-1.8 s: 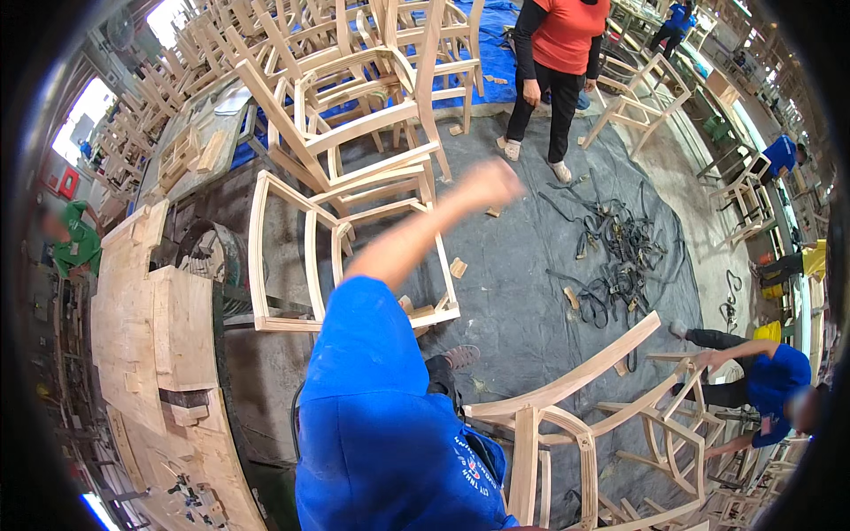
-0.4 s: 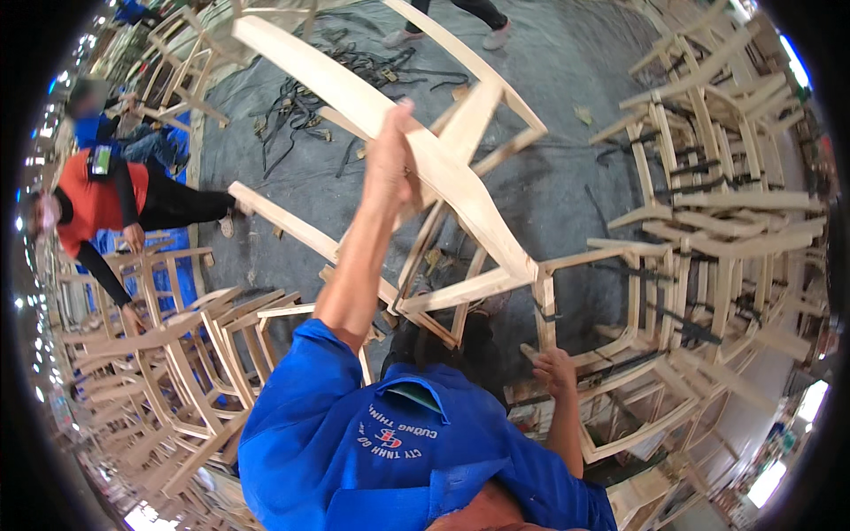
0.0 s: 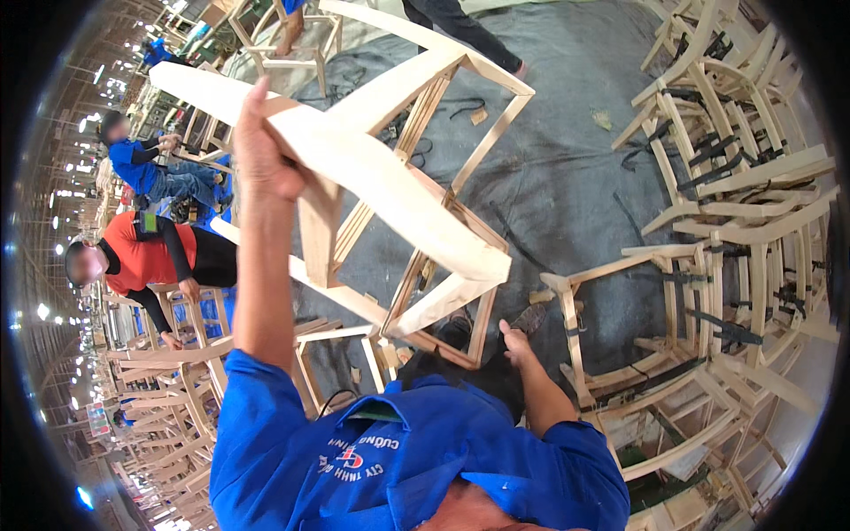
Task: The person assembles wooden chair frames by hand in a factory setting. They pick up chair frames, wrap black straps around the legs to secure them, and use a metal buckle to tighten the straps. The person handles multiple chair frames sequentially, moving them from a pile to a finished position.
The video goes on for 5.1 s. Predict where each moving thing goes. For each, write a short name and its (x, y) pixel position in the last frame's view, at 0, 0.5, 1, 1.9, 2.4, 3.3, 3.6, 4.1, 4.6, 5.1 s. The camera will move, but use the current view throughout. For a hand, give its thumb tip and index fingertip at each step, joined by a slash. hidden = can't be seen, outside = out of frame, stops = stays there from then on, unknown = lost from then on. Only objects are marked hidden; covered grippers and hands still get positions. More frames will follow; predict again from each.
wooden chair frame: (385, 212) (416, 196) (495, 186) (507, 222) (499, 215) (501, 224) (497, 211) stops
black strap with metal buckle: (414, 285) (414, 285) (414, 285) (515, 216) (509, 227) (518, 223) (515, 219) (503, 257) (484, 259) (455, 245)
left hand: (263, 81)/(289, 90) (200, 148)/(216, 146) (375, 225)/(391, 222) (488, 251)/(487, 256) (507, 257)/(511, 257) (536, 254)/(533, 259) (531, 252)/(531, 254) (509, 294)/(516, 293) (483, 308)/(489, 304) (459, 296)/(467, 294)
right hand: (501, 317)/(503, 329) (567, 291)/(570, 300) (616, 189)/(626, 193) (515, 262)/(516, 253) (520, 270)/(518, 253) (536, 235)/(538, 226) (529, 249)/(530, 239) (503, 265)/(512, 271) (505, 278)/(512, 274) (480, 248)/(495, 252)

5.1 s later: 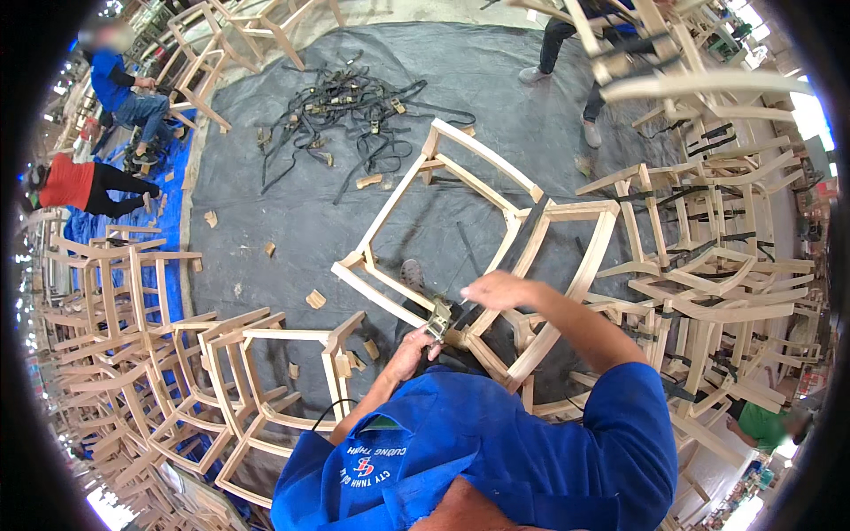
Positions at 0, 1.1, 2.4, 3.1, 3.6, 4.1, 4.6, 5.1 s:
wooden chair frame: (478, 246) (470, 252) (471, 254) (418, 222) (334, 184) (252, 201) (267, 213) hidden
black strap with metal buckle: (458, 305) (169, 282) hidden hidden hidden hidden hidden hidden
right hand: (464, 295)/(473, 296) (475, 308)/(468, 311) (532, 377)/(542, 367) (432, 315)/(459, 286) (501, 407)/(500, 413) (489, 393)/(489, 391) (487, 393)/(487, 391) (505, 403)/(501, 401)

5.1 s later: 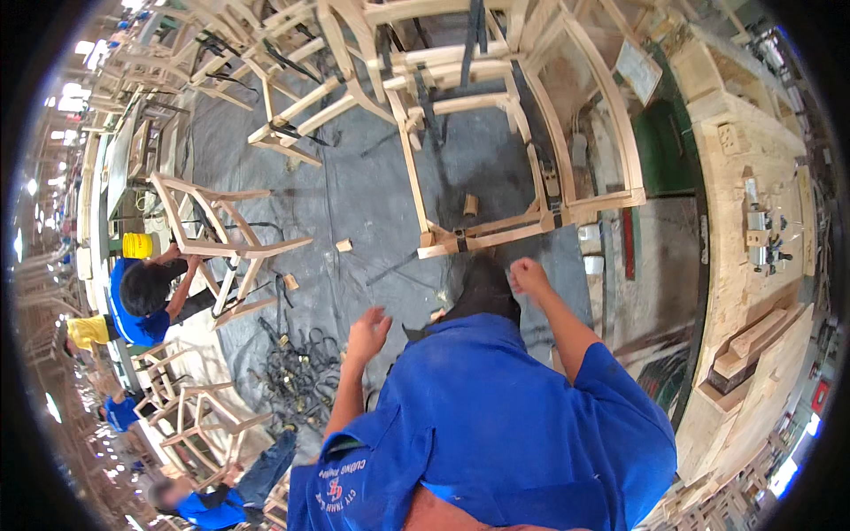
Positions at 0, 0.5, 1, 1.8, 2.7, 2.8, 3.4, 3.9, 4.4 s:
black strap with metal buckle: (460, 239) (462, 239) (461, 244) (466, 253) (462, 231) (463, 232) (481, 229) (474, 243) (466, 234)
left hand: (389, 317)/(383, 308) (450, 229)/(452, 226) (439, 240)/(442, 239) (444, 240)/(443, 230) (455, 231)/(459, 225) (455, 229)/(458, 221) (476, 221)/(471, 231) (476, 245)/(473, 241) (468, 248)/(476, 238)
right hand: (510, 264)/(510, 267) (496, 234)/(499, 235) (452, 248)/(459, 238) (455, 223)/(464, 228) (459, 243)/(462, 236) (458, 248)/(462, 241) (477, 244)/(485, 237) (478, 257)/(484, 251) (469, 250)/(476, 244)

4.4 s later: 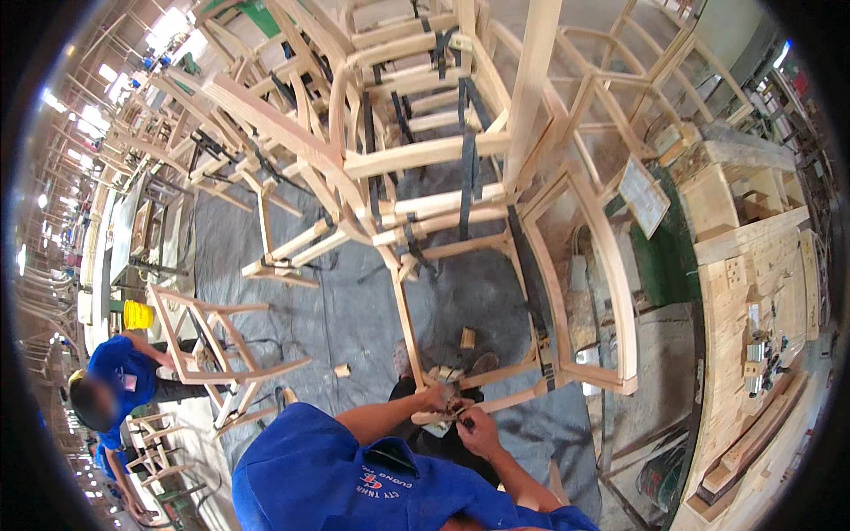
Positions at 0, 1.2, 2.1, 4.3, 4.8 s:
black strap with metal buckle: (454, 405) (469, 404) (465, 401) (347, 527) outside
left hand: (456, 418)/(465, 404) (454, 378)/(449, 368) (458, 368)/(462, 367) (333, 526)/(355, 522) outside
right hand: (457, 422)/(463, 417) (490, 450)/(489, 432) (458, 426)/(457, 397) unknown

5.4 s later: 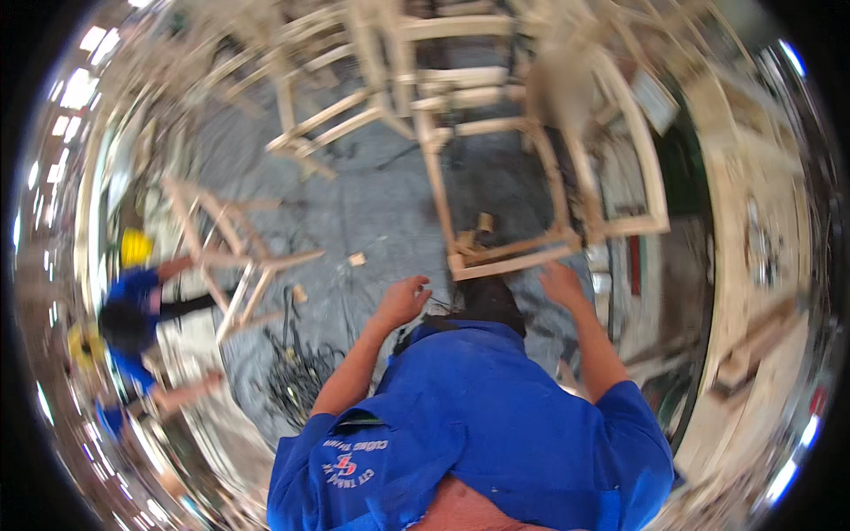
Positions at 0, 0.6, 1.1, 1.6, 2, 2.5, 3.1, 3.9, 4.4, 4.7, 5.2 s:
black strap with metal buckle: (580, 179) (580, 179) (589, 198) (582, 185) (579, 191) (556, 216) (561, 234) (596, 310) (431, 428) (397, 412) (295, 424)
left hand: (432, 291)/(429, 281) (565, 209)/(567, 194) (578, 223)/(583, 210) (559, 180)/(567, 187) (578, 191)/(571, 198) (549, 257)/(544, 262) (547, 226)/(533, 217) (504, 295)/(536, 300) (499, 207)/(493, 210) (478, 360)/(463, 359) (418, 430)/(417, 427)
right hand: (540, 276)/(546, 266) (549, 261)/(548, 260) (543, 247)/(547, 247) (568, 214)/(577, 211) (565, 214)/(572, 214) (541, 275)/(548, 267) (547, 279)/(551, 266) (597, 328)/(594, 301) (398, 481)/(414, 497) (402, 404)/(420, 413) (298, 417)/(305, 431)

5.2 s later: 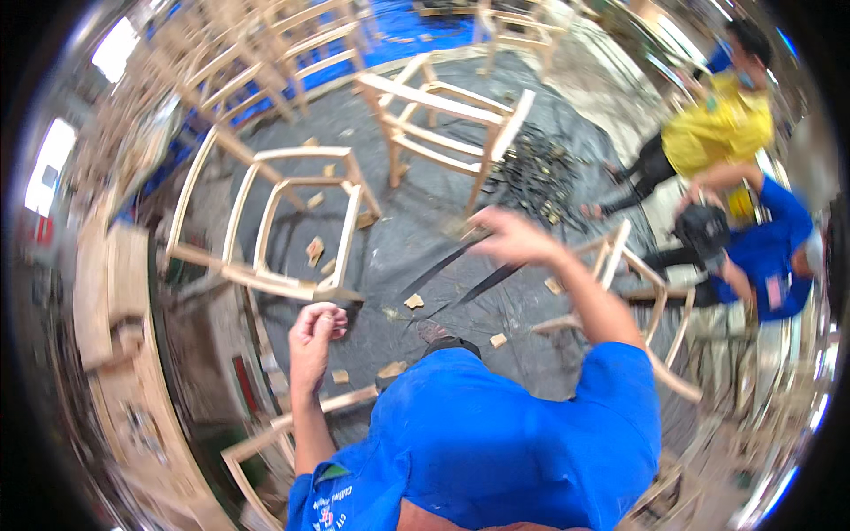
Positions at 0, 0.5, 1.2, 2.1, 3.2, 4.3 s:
black strap with metal buckle: (415, 500) (415, 500) (421, 502) (424, 511) (433, 502) (422, 492)
left hand: (328, 316)/(333, 312) (395, 436)/(396, 435) (431, 507)/(429, 511) (432, 521)/(435, 515) (429, 529)/(434, 525) (409, 489)/(412, 499)
right hand: (471, 252)/(465, 226) (418, 256)/(408, 247) (415, 477)/(411, 475) (449, 490)/(448, 489) (421, 485)/(417, 482) (396, 481)/(406, 479)

